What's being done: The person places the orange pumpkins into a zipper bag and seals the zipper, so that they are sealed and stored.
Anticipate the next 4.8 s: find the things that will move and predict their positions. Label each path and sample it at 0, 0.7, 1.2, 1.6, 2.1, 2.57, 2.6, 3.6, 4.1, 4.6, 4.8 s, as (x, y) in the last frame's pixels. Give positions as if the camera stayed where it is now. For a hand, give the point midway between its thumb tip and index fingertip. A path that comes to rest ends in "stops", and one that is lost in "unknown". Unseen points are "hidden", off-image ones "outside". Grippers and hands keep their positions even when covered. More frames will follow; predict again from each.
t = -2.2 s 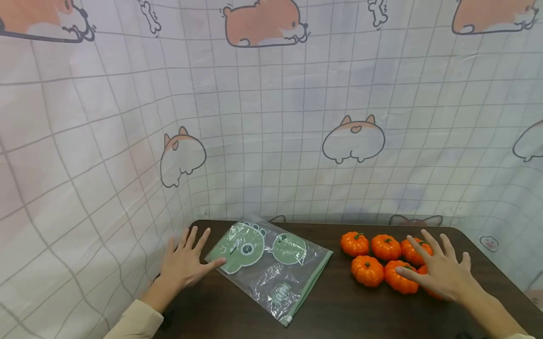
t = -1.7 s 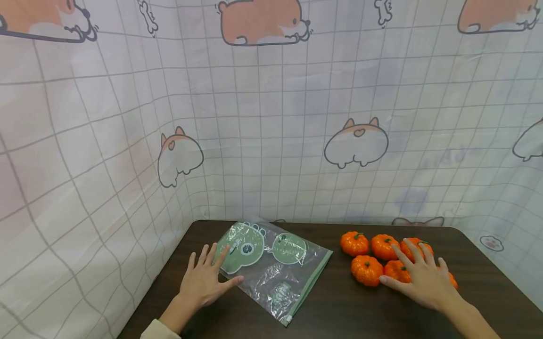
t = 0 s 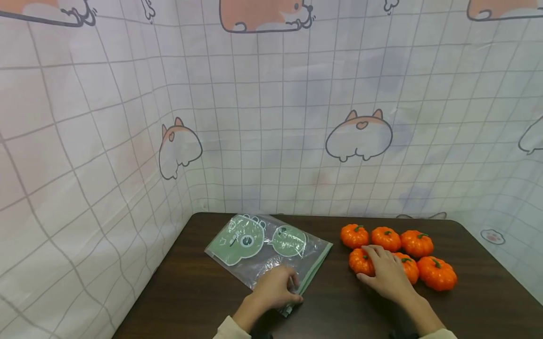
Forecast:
clear zipper bag with green cartoon print: (269, 258) (269, 256) (270, 252) (271, 246) (271, 244) (270, 243) (270, 243) (271, 246) (272, 245) stops
small orange pumpkin: (363, 262) (356, 261) (350, 259) (347, 256) (347, 256) (347, 255) (347, 254) (340, 254) (325, 262) (319, 271) (320, 270)
left hand: (298, 288) (292, 287) (289, 277) (287, 264) (289, 258) (289, 256) (289, 256) (292, 256) (294, 256) stops
right hand: (354, 257) (348, 256) (343, 254) (340, 252) (339, 252) (339, 250) (339, 250) (332, 249) (317, 258) (310, 265) (312, 260)

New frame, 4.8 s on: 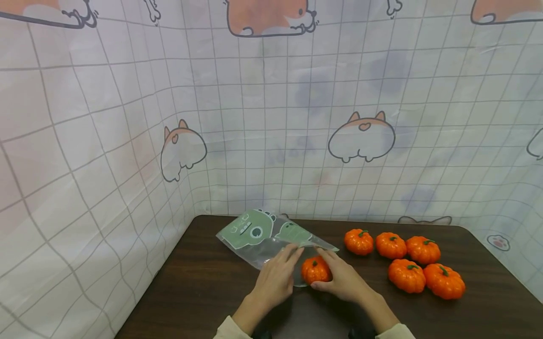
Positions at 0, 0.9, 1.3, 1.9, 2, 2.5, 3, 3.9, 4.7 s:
small orange pumpkin: (316, 271) (319, 266) (317, 264) (312, 260) (311, 259) (309, 258) (306, 256) stops
left hand: (295, 256) (297, 261) (296, 258) (294, 255) (294, 255) (292, 252) (290, 250) stops
right hand: (310, 262) (315, 254) (312, 254) (309, 256) (309, 256) (309, 254) (310, 253) (332, 257) (362, 256)

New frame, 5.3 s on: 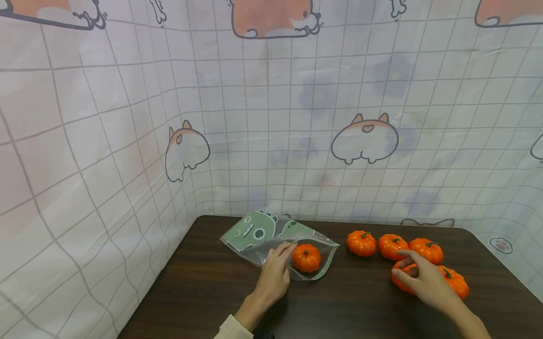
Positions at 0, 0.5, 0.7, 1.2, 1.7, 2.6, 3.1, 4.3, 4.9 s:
small orange pumpkin: (408, 277) (408, 277) (408, 277) (408, 277) (408, 276) (398, 277) (394, 277) (359, 252) (345, 261)
right hand: (387, 257) (404, 259) (409, 260) (409, 264) (402, 268) (393, 271) (387, 269) (356, 247) (343, 255)

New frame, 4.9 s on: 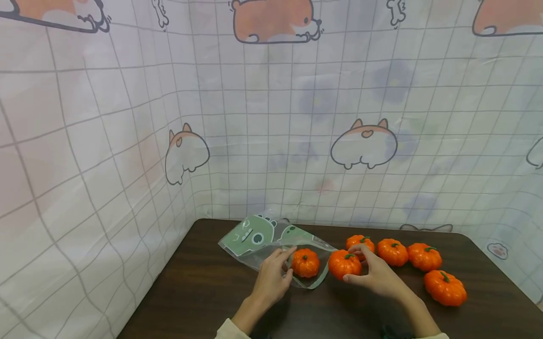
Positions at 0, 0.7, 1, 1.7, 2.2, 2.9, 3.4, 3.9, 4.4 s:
small orange pumpkin: (344, 266) (332, 273) (328, 273) (318, 275) (311, 273) (305, 273) stops
right hand: (342, 259) (330, 267) (327, 267) (317, 269) (309, 267) (302, 269) (299, 268) (302, 267) (306, 264)

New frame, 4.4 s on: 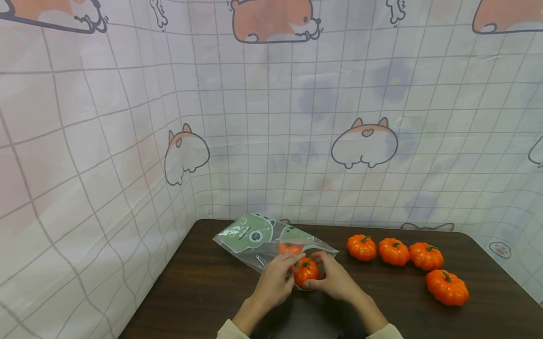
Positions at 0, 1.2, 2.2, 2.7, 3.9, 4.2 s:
small orange pumpkin: (361, 247) (361, 247) (362, 248) (359, 248) (347, 254) (347, 255)
right hand: (306, 264) (354, 242) (361, 243) (355, 247) (346, 250) (345, 251)

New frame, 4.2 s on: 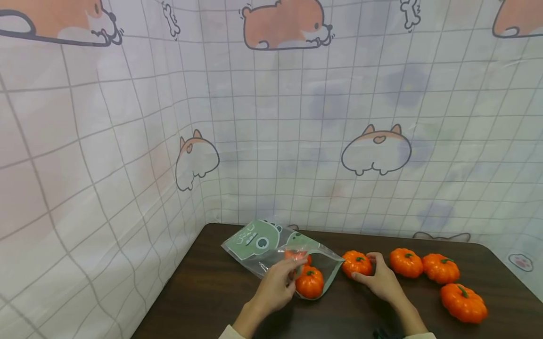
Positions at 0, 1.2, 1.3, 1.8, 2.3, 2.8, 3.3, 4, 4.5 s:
small orange pumpkin: (357, 265) (356, 271) (354, 274) (344, 281) (339, 283) (335, 284) (332, 278) (331, 273) (331, 272)
right hand: (355, 260) (352, 262) (351, 264) (342, 271) (338, 274) (334, 274) (332, 272) stops

